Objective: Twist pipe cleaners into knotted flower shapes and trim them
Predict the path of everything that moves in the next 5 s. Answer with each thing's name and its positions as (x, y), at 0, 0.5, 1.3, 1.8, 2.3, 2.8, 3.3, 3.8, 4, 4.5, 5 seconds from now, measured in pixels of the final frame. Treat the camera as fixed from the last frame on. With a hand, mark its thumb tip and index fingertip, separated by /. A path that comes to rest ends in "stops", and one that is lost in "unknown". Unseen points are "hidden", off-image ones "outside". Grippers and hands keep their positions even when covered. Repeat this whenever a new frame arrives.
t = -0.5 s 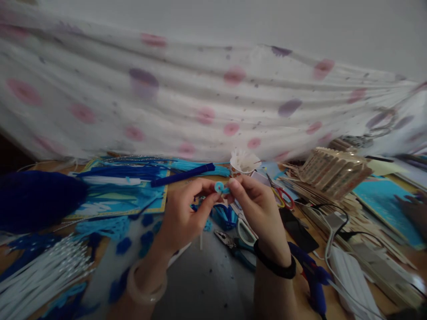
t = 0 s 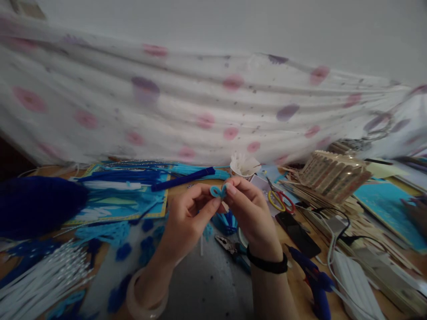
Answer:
light blue pipe cleaner: (220, 194) (217, 195) (218, 194) (219, 189) (221, 190) (217, 188) (218, 188) (216, 193) (217, 191) (216, 196) (213, 209)
left hand: (223, 197)/(225, 196) (221, 198)/(224, 201) (218, 192)/(221, 201) (223, 190)/(223, 192) (224, 200)/(221, 189) (221, 196)/(215, 193) (217, 194)/(221, 188) (218, 199)/(219, 196) (219, 196)/(221, 195) (221, 203)/(219, 208) (219, 211)/(212, 219)
right hand: (225, 185)/(224, 191) (222, 186)/(221, 203) (229, 183)/(224, 200) (222, 183)/(225, 193) (225, 182)/(229, 192) (221, 181)/(225, 192) (224, 179)/(227, 192) (219, 182)/(224, 195) (221, 183)/(225, 194) (208, 198)/(209, 197) (210, 212)/(216, 216)

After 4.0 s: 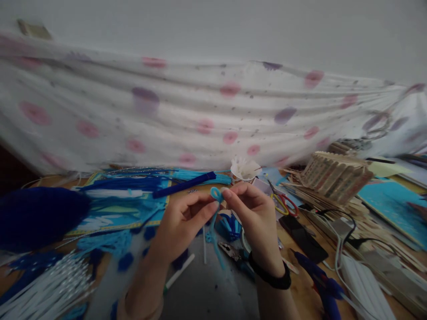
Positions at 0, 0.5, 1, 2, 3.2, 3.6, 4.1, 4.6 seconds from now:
light blue pipe cleaner: (218, 197) (218, 203) (215, 215) (221, 205) (221, 203) (227, 219) (228, 219) (241, 214)
left hand: (220, 203)/(223, 201) (222, 209)/(221, 214) (221, 218)/(214, 226) (230, 223)/(222, 224) (235, 222)/(228, 210) (229, 232)/(233, 247) (224, 225)/(228, 231) (249, 220)/(261, 240)
right hand: (221, 190)/(226, 200) (209, 204)/(210, 204) (212, 219)/(218, 222) (215, 209)/(222, 218) (219, 201)/(221, 206) (224, 203)/(231, 217) (224, 203)/(231, 218) (238, 192)/(238, 204)

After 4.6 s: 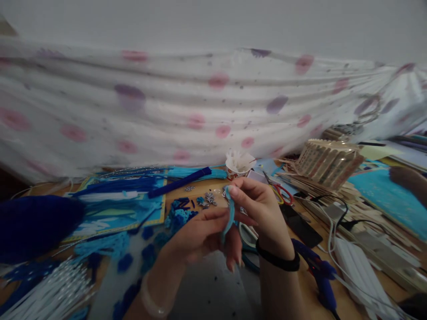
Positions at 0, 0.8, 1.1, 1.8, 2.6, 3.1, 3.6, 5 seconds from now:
light blue pipe cleaner: (231, 208) (215, 202) (210, 208) (209, 195) (205, 194) (202, 198) (207, 194) (207, 189)
left hand: (239, 214)/(252, 232) (224, 212)/(221, 216) (213, 205)/(210, 210) (207, 188)/(200, 188) (204, 197)/(202, 190) (195, 201)/(204, 197) (198, 199)/(207, 189) (196, 189)/(192, 189)
right hand: (226, 186)/(229, 199) (211, 195)/(216, 202) (208, 195)/(212, 204) (209, 188)/(212, 197) (202, 188)/(210, 194) (200, 197)/(200, 197) (203, 201)/(202, 185) (207, 197)/(203, 171)

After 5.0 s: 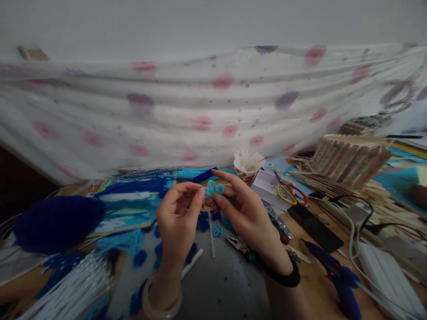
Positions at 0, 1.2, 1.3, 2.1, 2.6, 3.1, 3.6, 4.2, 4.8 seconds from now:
light blue pipe cleaner: (213, 189) (218, 188) (217, 187) (227, 176) (220, 175) (220, 173) (220, 177) (212, 180) (209, 178)
left hand: (203, 189)/(198, 189) (207, 192)/(211, 199) (213, 188)/(210, 201) (218, 171)/(216, 184) (212, 174)/(212, 183) (207, 176)/(212, 176) (211, 182)/(214, 187) (205, 173)/(205, 187) (212, 174)/(210, 180)
right hand: (214, 196)/(209, 171) (217, 192)/(216, 199) (219, 190)/(217, 197) (227, 178)/(225, 184) (218, 178)/(217, 183) (221, 176)/(219, 184) (220, 180)/(219, 185) (212, 186)/(217, 175) (212, 187)/(214, 182)

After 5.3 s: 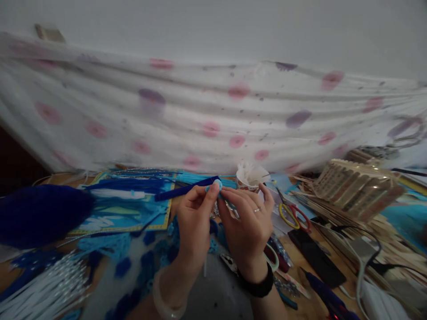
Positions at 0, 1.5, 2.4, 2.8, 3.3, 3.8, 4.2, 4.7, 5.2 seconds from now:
light blue pipe cleaner: (218, 188) (215, 194) (211, 190) (202, 188) (211, 192) (210, 209) (206, 189) (206, 197) (211, 209)
left hand: (220, 184)/(214, 197) (214, 184)/(211, 194) (219, 191)/(211, 196) (206, 184)/(198, 198) (214, 185)/(209, 199) (214, 200)/(209, 214) (209, 184)/(201, 202) (207, 188)/(201, 205) (213, 195)/(207, 211)
right hand: (221, 194)/(217, 196) (218, 199)/(219, 195) (219, 201)/(215, 202) (215, 195)/(216, 191) (219, 194)/(216, 197) (208, 224)/(213, 226) (214, 202)/(209, 201) (214, 198)/(210, 201) (203, 213)/(211, 230)

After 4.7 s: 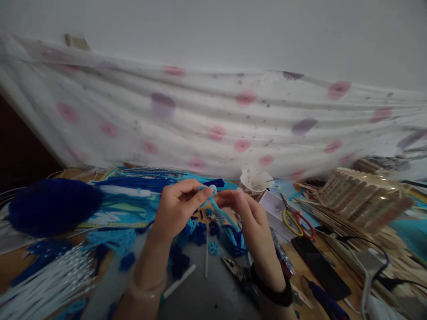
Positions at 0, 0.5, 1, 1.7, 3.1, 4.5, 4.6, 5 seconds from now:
light blue pipe cleaner: (212, 196) (217, 208) (211, 190) (206, 192) (201, 189) (196, 190) stops
left hand: (214, 188)/(207, 204) (220, 194)/(214, 209) (210, 185)/(208, 201) (202, 181)/(201, 193) (200, 178)/(196, 189) (190, 173)/(190, 184) (189, 173)/(189, 185) (191, 176)/(190, 189)
right hand: (220, 198)/(216, 201) (210, 210)/(216, 228) (217, 205)/(212, 202) (218, 200)/(219, 191) (210, 203)/(214, 194) (217, 203)/(208, 200) (213, 204)/(208, 200) (216, 204)/(208, 216)

